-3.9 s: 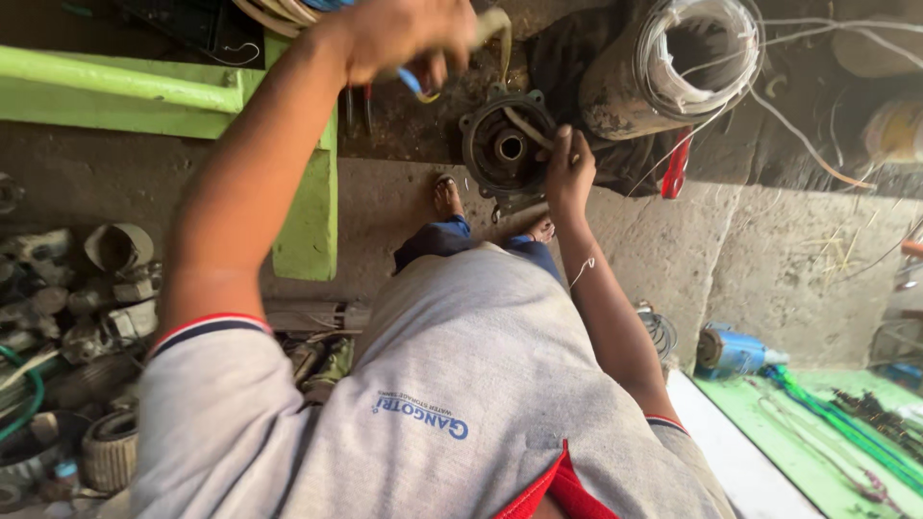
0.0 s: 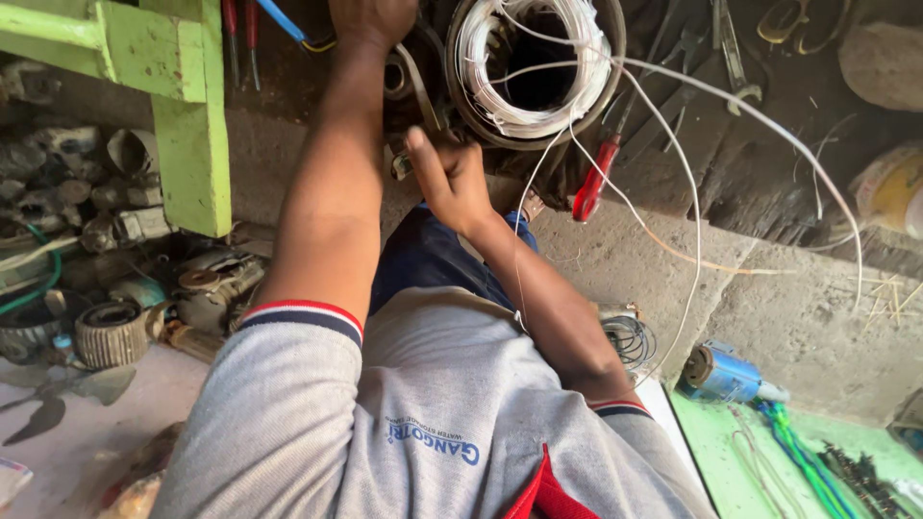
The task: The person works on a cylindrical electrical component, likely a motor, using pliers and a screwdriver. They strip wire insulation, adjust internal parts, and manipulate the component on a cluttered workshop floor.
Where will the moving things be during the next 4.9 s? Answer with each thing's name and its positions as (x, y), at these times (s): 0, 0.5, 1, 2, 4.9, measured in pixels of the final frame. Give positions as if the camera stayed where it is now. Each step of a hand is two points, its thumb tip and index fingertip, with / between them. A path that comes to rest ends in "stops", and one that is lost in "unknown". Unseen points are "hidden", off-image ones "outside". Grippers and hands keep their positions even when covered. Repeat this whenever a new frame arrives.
dark round metal motor end cover: (404, 84) (404, 84) (404, 84) (343, 77) hidden
flat beige cable: (418, 87) (418, 87) (418, 87) (418, 87) (384, 87)
right hand: (418, 135)/(439, 186) (427, 203)/(460, 157) (413, 146)/(428, 127) (223, 116)/(230, 98) (344, 147)/(332, 117)

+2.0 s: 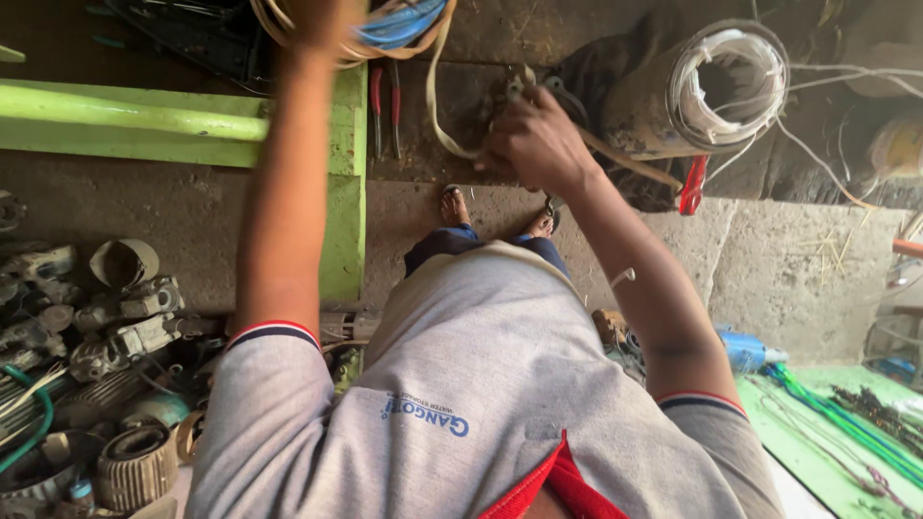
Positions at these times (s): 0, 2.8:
flat beige cable: (594, 143) (571, 130)
coil of blue and beige cable: (361, 20) outside
right hand: (479, 163)/(486, 146) (578, 177)/(578, 151)

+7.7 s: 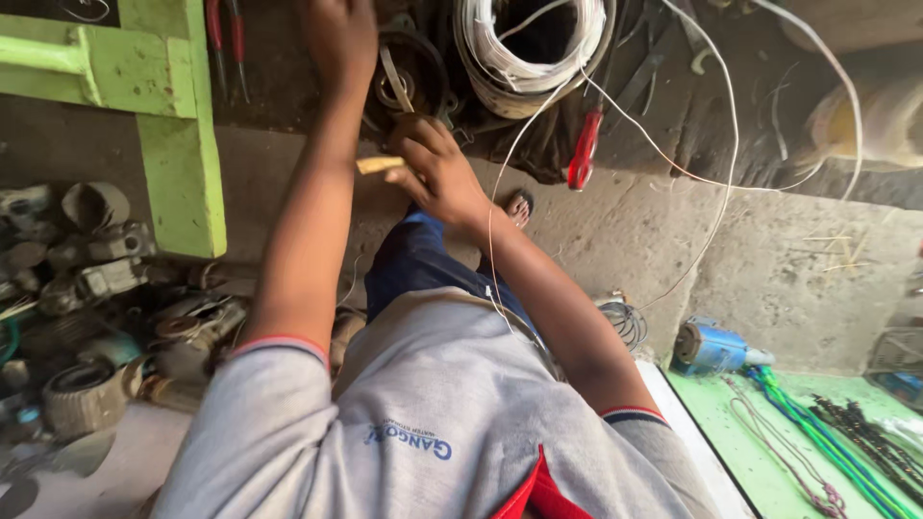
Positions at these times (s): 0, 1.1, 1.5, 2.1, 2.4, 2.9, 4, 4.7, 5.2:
dark round metal motor end cover: (404, 84) (312, 88) (278, 95) (330, 87) (350, 67) (347, 46) (340, 55) (322, 55) (345, 54)
flat beige cable: (397, 87) (312, 88) (298, 56) (332, 89) (349, 58) (353, 35) (328, 31) (332, 46) (338, 40)
left hand: (345, 5)/(344, 2) (309, 98)/(314, 104) (275, 97)/(287, 115) (336, 116)/(340, 112) (363, 94)/(354, 79) (365, 68)/(338, 34) (343, 76)/(322, 61) (333, 70)/(324, 77) (353, 80)/(340, 85)
right hand: (384, 174)/(398, 151) (273, 42)/outside (307, 35)/(302, 9) (304, 81)/(322, 58) (326, 53)/(338, 42) (337, 30)/(357, 24) (275, 38)/(277, 21) (320, 36)/(339, 41) (291, 48)/(294, 12)

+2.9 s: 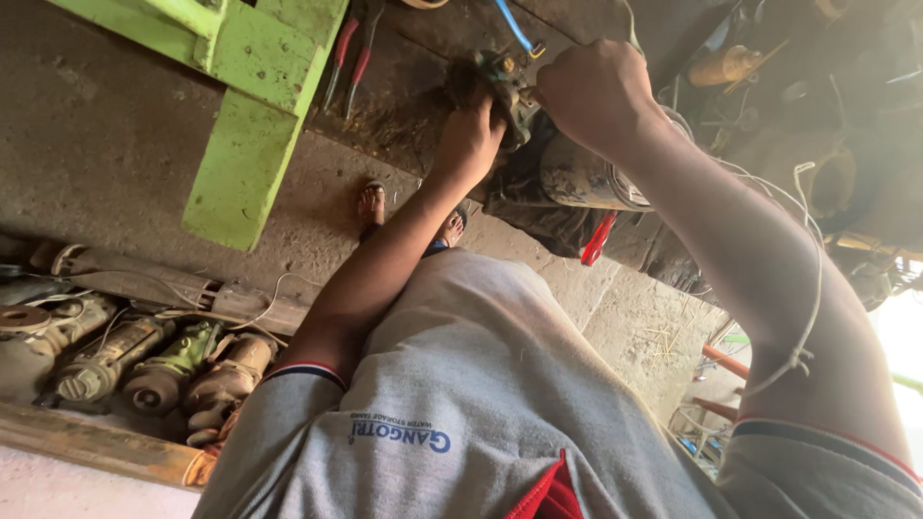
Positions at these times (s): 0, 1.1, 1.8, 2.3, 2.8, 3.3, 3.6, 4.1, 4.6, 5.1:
flat beige cable: (531, 95) (538, 90) (522, 99) (525, 95) (543, 86) (544, 85) (552, 79) (513, 96) (496, 114) (493, 141)
left hand: (501, 117)/(490, 83) (493, 119)/(472, 100) (500, 114)/(476, 115) (487, 123)/(464, 121) (506, 99)/(479, 101) (513, 100)/(482, 108) (504, 112)/(482, 121) (501, 108)/(480, 126) (482, 128)/(477, 145) (486, 163)/(478, 155)
right hand: (553, 94)/(569, 96) (547, 91)/(548, 78) (541, 93)/(546, 101) (533, 97)/(543, 71) (544, 94)/(568, 78) (550, 87)/(566, 85) (547, 80)/(565, 79) (558, 69)/(592, 13) (465, 192)/(457, 172) (447, 184)/(438, 172)

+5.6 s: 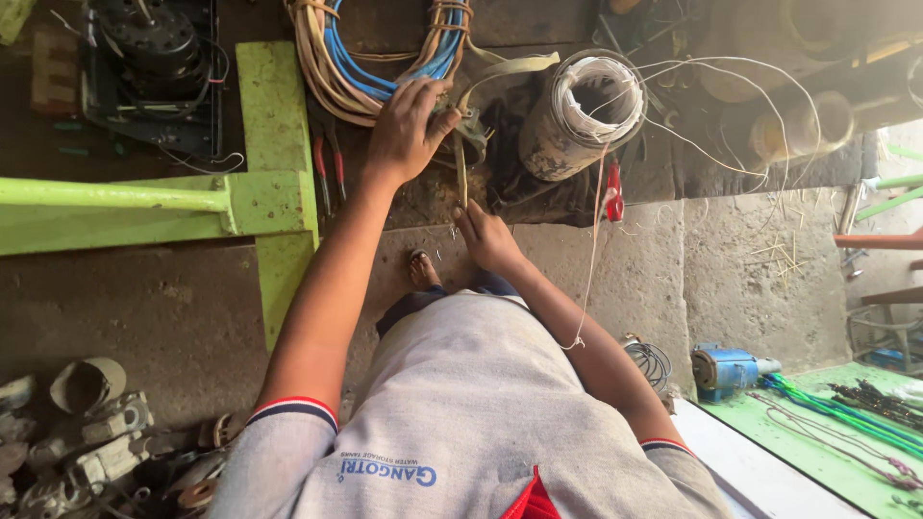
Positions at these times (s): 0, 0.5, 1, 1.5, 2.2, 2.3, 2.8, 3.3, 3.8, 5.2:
dark round metal motor end cover: (453, 133) (454, 135) (462, 161) (468, 157) (461, 137) (461, 136) (461, 130) (463, 124) stops
flat beige cable: (461, 170) (464, 178) (475, 191) (478, 189) (473, 174) (473, 171) (473, 164) (473, 159) stops
left hand: (464, 114)/(446, 78) (459, 130)/(444, 95) (459, 145)/(442, 118) (464, 139)/(446, 113) (464, 126)/(446, 94) (464, 125)/(446, 92) (467, 119)/(446, 88) (464, 108)/(446, 77) stops
right hand: (458, 214)/(466, 218) (467, 219)/(477, 220) (482, 227)/(490, 220) (486, 222)/(492, 218) (476, 211)/(487, 213) (476, 209)/(486, 212) (474, 205)/(486, 210) (472, 197)/(485, 204) stops

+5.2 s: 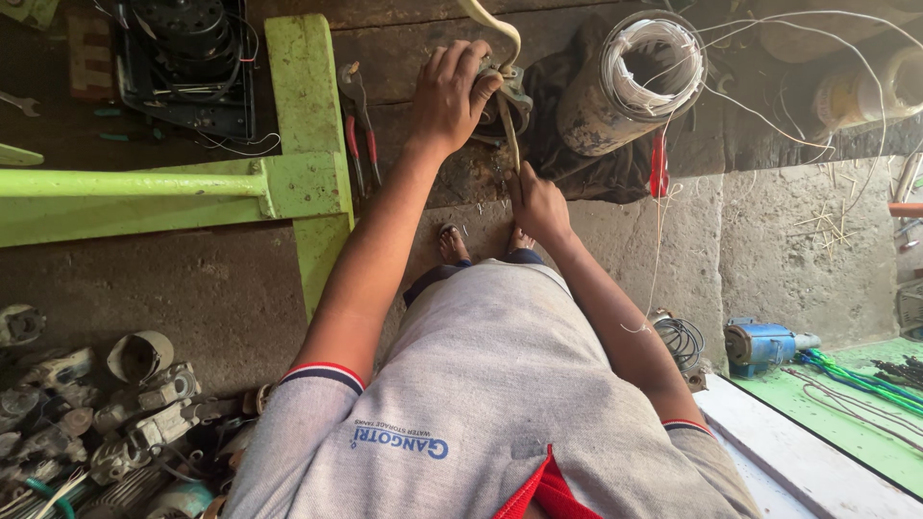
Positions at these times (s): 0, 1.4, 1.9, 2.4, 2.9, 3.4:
dark round metal motor end cover: (499, 101) (502, 101) (502, 102) (505, 105) (482, 127) (495, 138)
flat beige cable: (511, 136) (512, 135) (510, 135) (508, 127) (495, 118) (523, 170)
left hand: (501, 81)/(483, 47) (504, 81)/(486, 45) (504, 83)/(485, 47) (508, 87)/(477, 57) (507, 72)/(466, 55) (547, 63)/(525, 53)
right hand: (508, 175)/(522, 181) (509, 174)/(522, 180) (509, 174)/(522, 181) (511, 156)/(515, 164) (495, 137)/(496, 153) (549, 199)/(542, 167)

